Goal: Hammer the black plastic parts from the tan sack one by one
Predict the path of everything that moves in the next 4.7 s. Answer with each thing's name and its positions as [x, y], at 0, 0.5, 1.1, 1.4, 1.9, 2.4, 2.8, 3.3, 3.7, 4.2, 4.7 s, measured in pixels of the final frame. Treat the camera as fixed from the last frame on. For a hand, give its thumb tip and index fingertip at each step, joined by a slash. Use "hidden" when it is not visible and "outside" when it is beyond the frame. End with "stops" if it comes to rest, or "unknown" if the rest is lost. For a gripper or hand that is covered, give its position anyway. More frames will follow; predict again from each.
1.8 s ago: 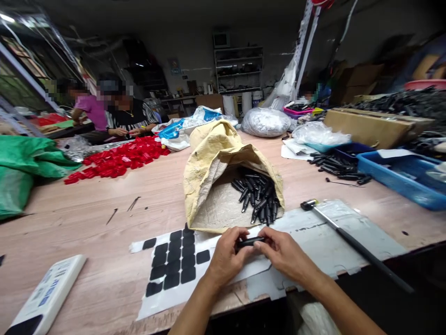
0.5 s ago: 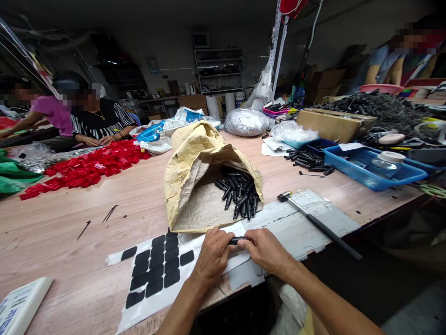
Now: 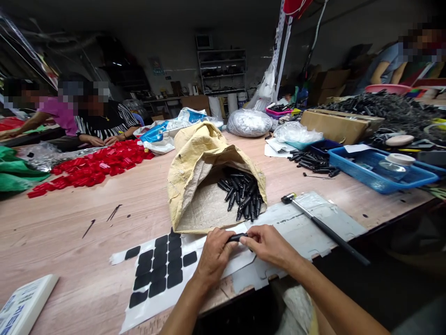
small mallet with black handle: [324, 227] [324, 227] [324, 227] [324, 227] [324, 227] [324, 227] [324, 227] [324, 227] [324, 227] [325, 227] [284, 250]
left hand: [236, 242]/[238, 240] [229, 233]/[235, 241] [235, 238]/[237, 241] [235, 241]/[236, 244] [235, 240]/[234, 251] [234, 240]/[230, 255] [238, 244]/[236, 245] [240, 246]/[237, 242] [238, 247]/[240, 244] [239, 247]/[241, 240] [240, 249]/[243, 242]
right hand: [242, 240]/[248, 249] [286, 214]/[286, 211] [250, 238]/[250, 231] [244, 238]/[246, 242] [244, 252]/[246, 242] [240, 246]/[246, 248] [243, 251]/[243, 244] [240, 247]/[243, 246] [239, 248]/[245, 250] [309, 213]/[314, 215] [281, 247]/[269, 229]

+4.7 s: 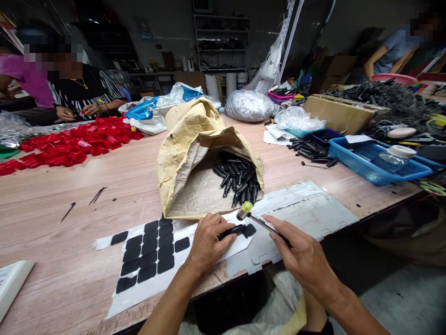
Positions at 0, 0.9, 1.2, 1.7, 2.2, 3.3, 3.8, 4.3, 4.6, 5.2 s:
small mallet with black handle: [282, 238] [296, 247] [295, 245] [296, 246] [315, 221] stops
left hand: [234, 235]/[238, 228] [234, 230]/[237, 225] [233, 228]/[237, 225] [233, 233]/[235, 226] [231, 222]/[232, 230] [231, 226]/[224, 241] [231, 227]/[225, 243] [228, 221]/[227, 239] [230, 195]/[226, 208] [220, 169]/[214, 173]
right hand: [277, 234]/[266, 216] [287, 242]/[275, 223] [286, 240]/[275, 221] [286, 245]/[274, 224] [310, 216]/[298, 200] [234, 240]/[238, 236] [238, 238]/[239, 240] unknown

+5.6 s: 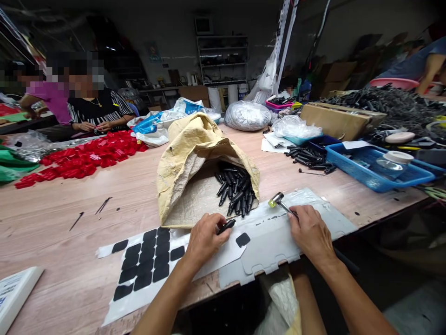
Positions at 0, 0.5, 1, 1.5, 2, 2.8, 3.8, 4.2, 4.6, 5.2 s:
small mallet with black handle: [311, 230] [271, 252] [261, 252] [255, 257] [304, 226] [311, 227] [311, 227] [272, 244] [269, 249] [311, 224]
black plastic part: [225, 226] [224, 232] [223, 231] [224, 232] [223, 227] [245, 305] hidden hidden hidden hidden
left hand: [227, 229]/[226, 226] [226, 235]/[227, 230] [225, 236]/[227, 230] [225, 235]/[226, 232] [221, 223]/[225, 230] [243, 306]/[247, 300] [230, 234]/[228, 230] [229, 235]/[228, 230] [228, 235]/[228, 230] [220, 223]/[223, 238]
right hand: [290, 214]/[289, 211] [260, 237]/[249, 220] [252, 241]/[241, 224] [247, 244]/[234, 225] [285, 214]/[282, 205] [290, 211]/[289, 206] [290, 212]/[289, 208] [261, 231]/[251, 217] [256, 239]/[239, 222] [290, 204]/[287, 198]

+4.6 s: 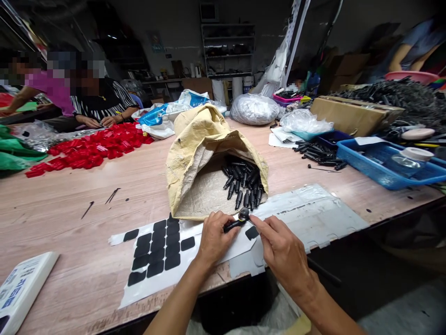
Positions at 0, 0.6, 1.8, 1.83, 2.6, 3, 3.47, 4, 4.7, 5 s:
small mallet with black handle: [282, 242] [322, 219] [323, 218] [323, 218] [322, 218] [325, 221] [282, 237] [274, 246] [320, 217] [321, 217]
black plastic part: hidden hidden hidden hidden [234, 204] [236, 222] [236, 221] [232, 221] [234, 217] [250, 248]
left hand: [237, 228]/[236, 223] [230, 216]/[232, 231] [255, 288]/[254, 275] [253, 272]/[252, 264] [234, 206]/[233, 204] [239, 225]/[239, 221] [238, 225]/[239, 221] [237, 225]/[238, 222] [232, 212]/[232, 228] [249, 246]/[248, 252]
right hand: [267, 232]/[250, 216] [300, 199]/[297, 193] [303, 199]/[301, 193] [303, 199]/[301, 193] [302, 199]/[300, 193] [303, 200]/[298, 193] [267, 225]/[255, 210] [258, 228]/[245, 215] [300, 198]/[297, 190] [300, 198]/[298, 190]

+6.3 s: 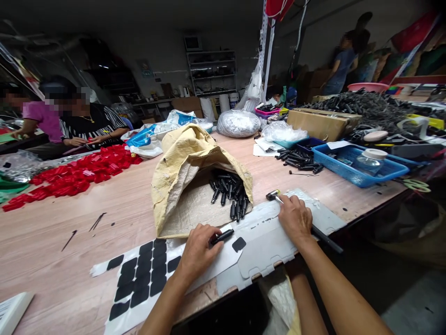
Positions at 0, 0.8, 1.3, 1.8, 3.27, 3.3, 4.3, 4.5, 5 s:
small mallet with black handle: [303, 221] [261, 250] [285, 224] [300, 214] [300, 214] [300, 214] [258, 248] [254, 247] [289, 215]
black plastic part: hidden hidden hidden hidden [218, 224] [218, 229] [219, 237] stops
left hand: [222, 241]/[223, 236] [223, 241]/[224, 237] [222, 242]/[223, 237] [221, 246]/[223, 240] [219, 226]/[219, 224] [220, 230]/[220, 227] [221, 240]/[222, 236] stops
right hand: [283, 204]/[280, 197] [248, 239]/[236, 226] [267, 210]/[261, 202] [281, 199]/[278, 193] [280, 198]/[278, 192] [280, 198]/[278, 192] [244, 234]/[234, 224] [241, 236]/[229, 224] [272, 202]/[268, 195]

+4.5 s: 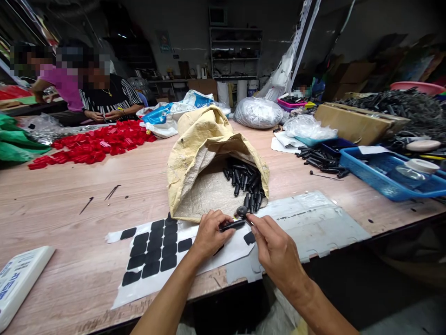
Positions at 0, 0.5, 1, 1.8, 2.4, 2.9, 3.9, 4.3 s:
small mallet with black handle: [271, 243] [309, 217] [308, 218] [308, 219] [307, 219] [283, 238] [314, 214] [316, 217]
black plastic part: [232, 225] [233, 225] [243, 239] hidden hidden hidden hidden hidden
black plastic part: hidden hidden hidden [237, 189] [239, 219] [237, 222] [237, 219] [241, 227]
left hand: [232, 229]/[233, 226] [233, 230]/[232, 225] [244, 246]/[243, 241] [237, 195]/[233, 194] [235, 225]/[234, 221] [236, 227]/[235, 225] [236, 224]/[234, 226] [240, 233]/[238, 234]
right hand: [257, 230]/[245, 216] [291, 200]/[287, 192] [289, 200]/[286, 193] [288, 201]/[285, 193] [288, 201]/[286, 193] [270, 222]/[260, 212] [296, 199]/[293, 191] [298, 198]/[295, 190]

